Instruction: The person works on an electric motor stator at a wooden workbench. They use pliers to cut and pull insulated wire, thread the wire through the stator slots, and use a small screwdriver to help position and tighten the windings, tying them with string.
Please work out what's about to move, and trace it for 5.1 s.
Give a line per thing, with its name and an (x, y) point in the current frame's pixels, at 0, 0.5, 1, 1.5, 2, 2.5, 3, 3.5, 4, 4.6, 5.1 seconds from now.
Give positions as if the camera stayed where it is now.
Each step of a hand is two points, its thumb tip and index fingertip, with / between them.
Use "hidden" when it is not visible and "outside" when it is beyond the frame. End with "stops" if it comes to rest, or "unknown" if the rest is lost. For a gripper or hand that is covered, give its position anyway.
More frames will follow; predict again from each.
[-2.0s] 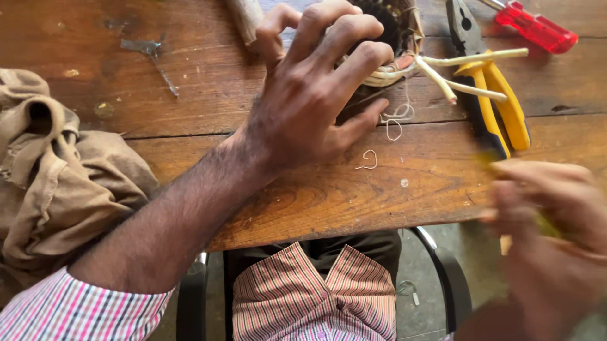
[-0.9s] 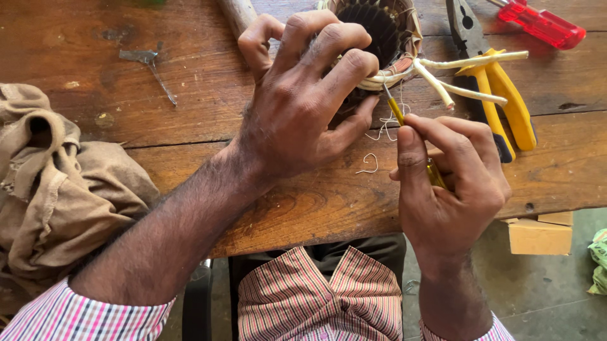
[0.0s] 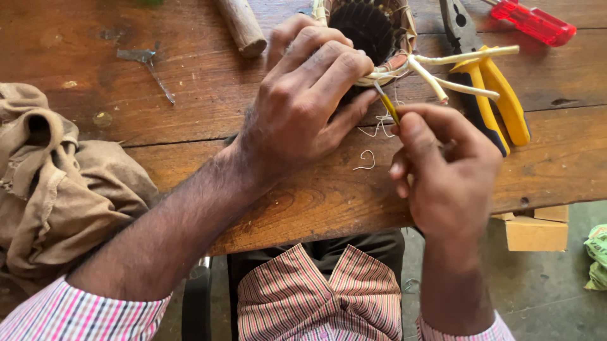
electric motor stator: (363, 36) (364, 36) (378, 53) (383, 43) (378, 41) stops
small yellow screwdriver: (398, 121) (392, 119) (386, 131) (417, 137) (454, 145) (409, 126) (383, 110) (402, 170) (419, 224) (421, 235) (429, 145)
long white string: (381, 121) (370, 126) (363, 145) (352, 163) (360, 182) (371, 148) (371, 144) (356, 138) (352, 155) (351, 92) (351, 33)
left hand: (372, 92)/(365, 69) (361, 108)/(378, 19) (374, 123)/(383, 31) (383, 110)/(398, 21) (376, 120)/(365, 122) (347, 128)/(355, 77) (343, 109)/(365, 59) (360, 116)/(376, 40) (396, 186)/(393, 122) (351, 77)/(325, 75) outside
right hand: (404, 116)/(402, 109) (389, 127)/(382, 110) (371, 128)/(378, 126) outside (426, 133)/(435, 110) (390, 121)/(396, 101) (386, 119)/(379, 107) outside (409, 226)/(396, 214) (407, 235)/(399, 221) (416, 144)/(425, 118)

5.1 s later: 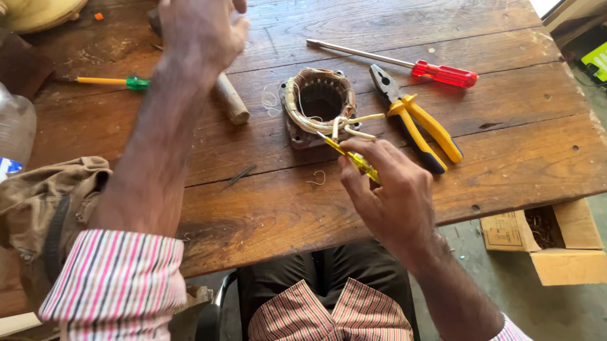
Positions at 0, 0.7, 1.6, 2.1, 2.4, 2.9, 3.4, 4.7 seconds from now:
electric motor stator: (319, 102) (317, 100) (316, 100) (324, 100) (324, 100) (323, 101) (323, 101) (304, 111)
small yellow screwdriver: (353, 159) (331, 160) (326, 151) (332, 161) (331, 170) (395, 245) (443, 302) (345, 174)
long white string: (285, 98) (283, 97) (285, 100) (293, 118) (288, 156) (295, 210) (341, 186) (341, 186)
left hand: (248, 23)/(242, 11) (275, 120)/(275, 98) (283, 121)/(279, 107) (288, 129)/(303, 104) (287, 130)/(305, 101) (283, 129)/(301, 102) (300, 132)/(302, 105) (323, 145)/(309, 139)
right hand: (344, 160)/(345, 142) (320, 159)/(321, 139) (329, 160)/(324, 147) (324, 161)/(323, 147) (317, 177)/(311, 170) outside (441, 302)/(460, 308) (334, 174)/(340, 153)

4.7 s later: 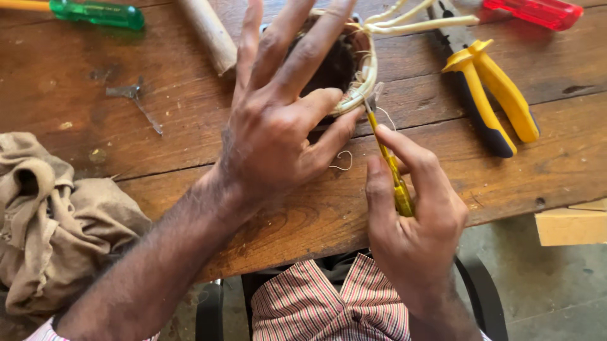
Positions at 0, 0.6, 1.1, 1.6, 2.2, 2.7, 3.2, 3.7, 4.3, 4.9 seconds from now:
electric motor stator: (327, 62) (316, 71) (322, 73) (316, 74) (319, 77) (337, 74) stops
small yellow screwdriver: (391, 166) (393, 134) (410, 109) (394, 129) (433, 138) (432, 100) (420, 68) (454, 66) (402, 102) (406, 81)
long white string: (387, 117) (387, 117) (387, 117) (376, 125) (387, 178) (410, 182) (408, 178) (412, 175) (404, 172) (417, 193)
left hand: (357, 116)/(336, 105) (365, 103)/(340, 101) (363, 110)/(342, 105) (359, 115)/(332, 105) (357, 122)/(325, 117) (366, 95)/(363, 78) (372, 79)/(360, 68) (376, 75)/(362, 69) (376, 79)/(358, 79) (368, 83)/(366, 61)
right hand: (375, 164)/(386, 134) (379, 132)/(388, 109) (389, 99)/(401, 72) (411, 103)/(376, 87) (426, 152)/(410, 125) (400, 88)/(408, 61) (384, 71)/(385, 58) (446, 76)/(460, 34) (400, 128)/(409, 92) (409, 111)/(415, 74)

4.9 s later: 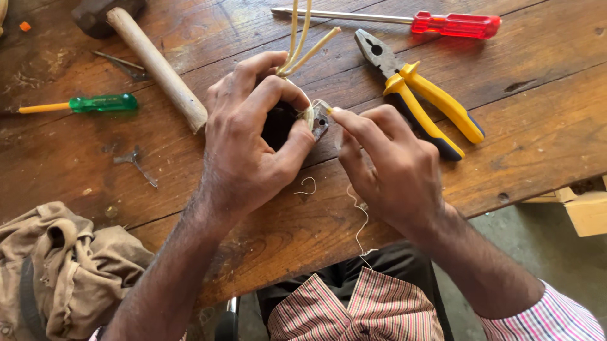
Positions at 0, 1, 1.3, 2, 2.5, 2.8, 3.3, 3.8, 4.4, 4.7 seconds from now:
electric motor stator: (277, 121) (275, 121) (274, 121) (275, 122) (281, 135) (280, 136) (288, 130) (278, 131) (271, 128) (273, 129)
small yellow screwdriver: (334, 114) (356, 154) (355, 154) (355, 157) (351, 190) (315, 209) (346, 249) (381, 294) (351, 165) (352, 172)
long white string: (358, 207) (348, 200) (348, 199) (337, 199) (331, 220) (292, 199) (293, 219) (293, 194) stops
left hand: (303, 121)/(298, 104) (298, 126)/(300, 105) (299, 125)/(299, 105) (303, 125)/(301, 107) (292, 121)/(305, 117) (280, 110)/(300, 107) (297, 102)/(307, 100) (309, 188)/(307, 173) (293, 203)/(289, 192) (284, 170)/(280, 158)
right hand: (345, 136)/(338, 108) (344, 156)/(333, 128) (344, 153)/(334, 125) (360, 144)/(329, 126) (350, 176)/(320, 160) (331, 195)/(304, 182) outside/(251, 338) (385, 305)/(364, 293) (322, 159)/(323, 144) (319, 169)/(320, 152)

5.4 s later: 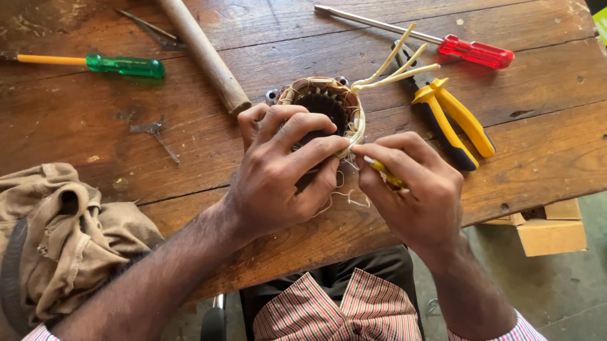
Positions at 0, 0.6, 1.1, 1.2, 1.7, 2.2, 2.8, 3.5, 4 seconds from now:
small yellow screwdriver: (387, 174) (392, 163) (386, 166) (383, 172) (427, 145) (396, 194) (380, 182) (394, 183) hidden
long white string: (349, 189) (354, 185) (350, 177) (350, 178) (361, 171) (358, 181) (346, 182) (352, 189) (323, 228)
left hand: (334, 164)/(343, 146) (339, 167)/(347, 137) (340, 167)/(346, 145) (340, 167)/(346, 145) (340, 168)/(343, 143) (340, 167)/(339, 140) (311, 157)/(325, 135) (315, 153)/(327, 133) (323, 131)/(331, 114)
right hand: (361, 163)/(363, 143) (363, 153)/(366, 137) (361, 158)/(364, 137) (361, 162)/(362, 142) (406, 154)/(419, 118) (375, 193)/(371, 161) (356, 187)/(357, 168) (374, 184)/(377, 164) outside

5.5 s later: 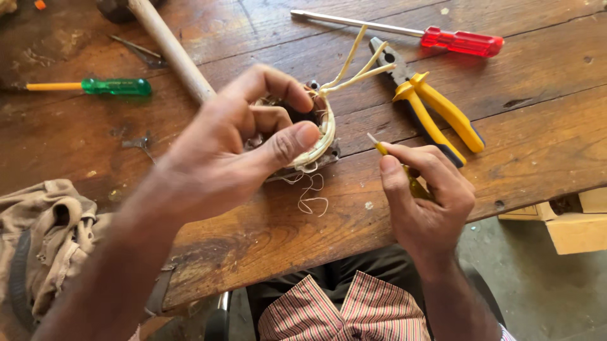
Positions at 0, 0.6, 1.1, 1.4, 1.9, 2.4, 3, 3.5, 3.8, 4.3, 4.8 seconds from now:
electric motor stator: (292, 131) (294, 134) (294, 134) (294, 134) (294, 134) (294, 134) (284, 131) (289, 142) stops
small yellow screwdriver: (400, 169) (383, 174) (383, 208) (384, 228) (385, 262) (353, 174) (364, 209) (354, 330) (393, 210) (359, 207) (328, 204)
long white string: (311, 192) (322, 188) (305, 193) (319, 184) (260, 91) (218, 137) (315, 187) (306, 192) (306, 192) (306, 192) (314, 190)
left hand: (311, 127)/(309, 107) (361, 120)/(374, 112) (315, 83)/(326, 69) (314, 187)/(339, 159) (175, 44)/outside (158, 30)/(112, 10) (268, 62)/(254, 35) (287, 78)/(268, 54) (326, 125)/(301, 96) (324, 118)/(300, 90) (321, 113)/(290, 79)
right hand: (389, 158)/(390, 143) (354, 162)/(360, 140) outside/(308, 338) outside (351, 266)/(352, 246) (350, 183)/(351, 166) (344, 213)/(329, 199) (342, 336)/(325, 327) (375, 214)/(367, 197) (316, 311)/(297, 301) (333, 250)/(326, 242)

